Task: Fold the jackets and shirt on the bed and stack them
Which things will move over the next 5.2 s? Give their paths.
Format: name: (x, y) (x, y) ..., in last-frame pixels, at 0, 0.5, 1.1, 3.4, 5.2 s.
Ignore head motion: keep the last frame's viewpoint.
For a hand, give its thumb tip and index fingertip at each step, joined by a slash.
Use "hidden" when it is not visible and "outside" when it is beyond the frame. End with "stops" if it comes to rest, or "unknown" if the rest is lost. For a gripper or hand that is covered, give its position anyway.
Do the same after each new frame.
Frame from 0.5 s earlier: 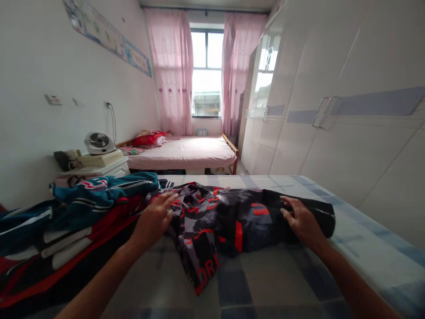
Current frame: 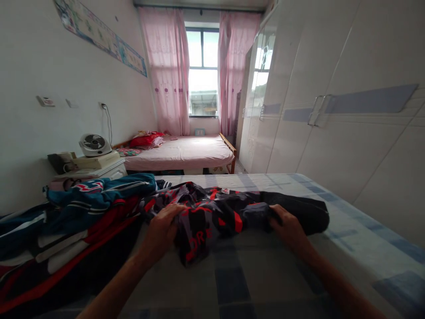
black and red camouflage jacket: (229, 215) (242, 256) (248, 261) (235, 250) (220, 150)
left hand: (177, 216)/(188, 210) (176, 225)/(182, 214) unknown
right hand: (269, 215)/(263, 212) (316, 217)/(311, 211) (297, 219)/(300, 213) (305, 234)/(302, 230) (312, 128)/(316, 122)

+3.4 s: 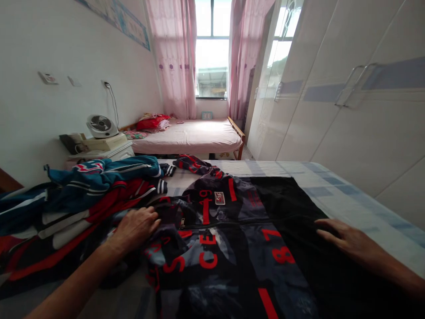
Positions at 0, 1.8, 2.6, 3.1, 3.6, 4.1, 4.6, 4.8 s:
black and red camouflage jacket: (239, 239) (228, 133) (239, 204) (242, 212) (236, 223) (236, 221) (231, 218) (227, 216)
right hand: (319, 229)/(314, 224) (349, 105)/(355, 97) (326, 204)/(322, 200) (343, 214)/(336, 204) (342, 228)/(335, 218) (300, 232)/(296, 214) (245, 173)/(243, 172) (210, 160)/(216, 160)

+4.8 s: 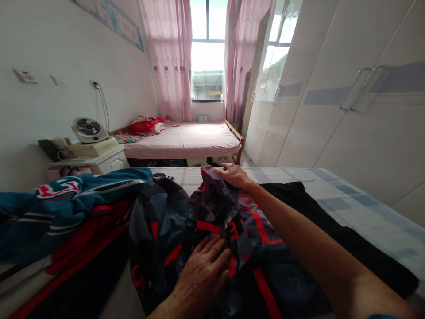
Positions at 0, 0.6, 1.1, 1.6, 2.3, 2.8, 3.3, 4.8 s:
black and red camouflage jacket: (239, 244) (244, 253) (253, 244) (255, 250) (248, 243) (253, 235) (259, 257) (256, 255)
left hand: (227, 270)/(233, 251) (219, 267)/(232, 255) (216, 274)/(228, 264) (234, 290)/(243, 264) unknown
right hand: (214, 171)/(220, 170) (293, 182)/(284, 177) (336, 239)/(336, 228) (329, 237)/(321, 213) (298, 191)/(289, 183) (298, 186)/(292, 184) (332, 216)/(315, 207) (325, 229)/(310, 221)

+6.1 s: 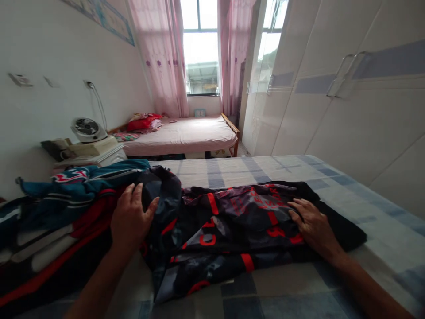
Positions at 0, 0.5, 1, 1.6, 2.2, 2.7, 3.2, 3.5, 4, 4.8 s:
black and red camouflage jacket: (232, 226) (231, 226) (250, 230) (251, 226) (247, 228) (310, 210) (295, 209) (290, 216) (287, 218) (258, 242)
left hand: (161, 197)/(148, 182) (142, 187)/(146, 187) (179, 237)/(184, 223) (167, 229)/(173, 231) (189, 218)/(185, 197) (332, 166)/(324, 159) (309, 266)/(318, 244) (289, 233)/(293, 220) (257, 184)/(254, 183) (217, 214)/(219, 201)
right hand: (291, 211)/(287, 203) (289, 212)/(286, 205) (290, 212)/(286, 205) (224, 246)/(218, 224) (252, 221)/(244, 203) (313, 226)/(292, 221) (348, 228)/(345, 206) (323, 221)/(320, 210) (329, 216)/(327, 214) (269, 181)/(265, 181)

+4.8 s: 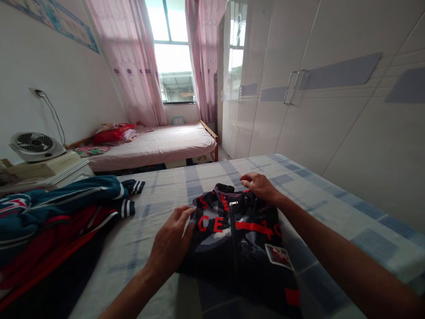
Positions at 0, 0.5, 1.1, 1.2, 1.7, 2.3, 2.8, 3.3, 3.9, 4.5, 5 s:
black and red camouflage jacket: (236, 244) (235, 242) (235, 241) (236, 241) (238, 239) (239, 236) (237, 235) (237, 238) (232, 240) (233, 241) (238, 259)
left hand: (193, 222)/(196, 209) (214, 211)/(209, 199) (214, 212)/(206, 199) (214, 212)/(206, 200) (213, 212)/(212, 197) (228, 222)/(233, 210) (243, 241)/(251, 225) (224, 220)/(223, 206) (180, 260)/(185, 257) (189, 261)/(188, 234) (193, 269)/(183, 239)
right hand: (242, 182)/(240, 182) (216, 186)/(219, 190) (227, 181)/(224, 181) (228, 181)/(227, 182) (241, 170)/(238, 167) (247, 184)/(244, 190) (246, 180)/(241, 182) (241, 207)/(238, 196) (290, 243)/(284, 234) (275, 254)/(281, 234) (289, 264)/(285, 241)

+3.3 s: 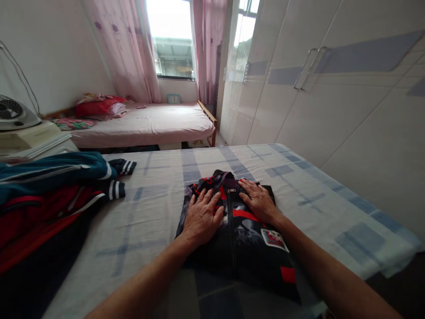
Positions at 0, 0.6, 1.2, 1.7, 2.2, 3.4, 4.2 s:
black and red camouflage jacket: (234, 226) (232, 235) (237, 240) (242, 261) (244, 255) (242, 258) (250, 245)
left hand: (223, 208)/(222, 194) (176, 249)/(180, 245) (186, 251)/(185, 221) (190, 260)/(179, 227) (188, 229)/(186, 205) (196, 211)/(200, 201) (195, 211)/(199, 200)
right hand: (240, 195)/(237, 184) (292, 235)/(283, 225) (276, 245)/(280, 224) (288, 255)/(285, 232) (283, 235)/(278, 216) outside/(241, 315) (252, 269)/(247, 253)

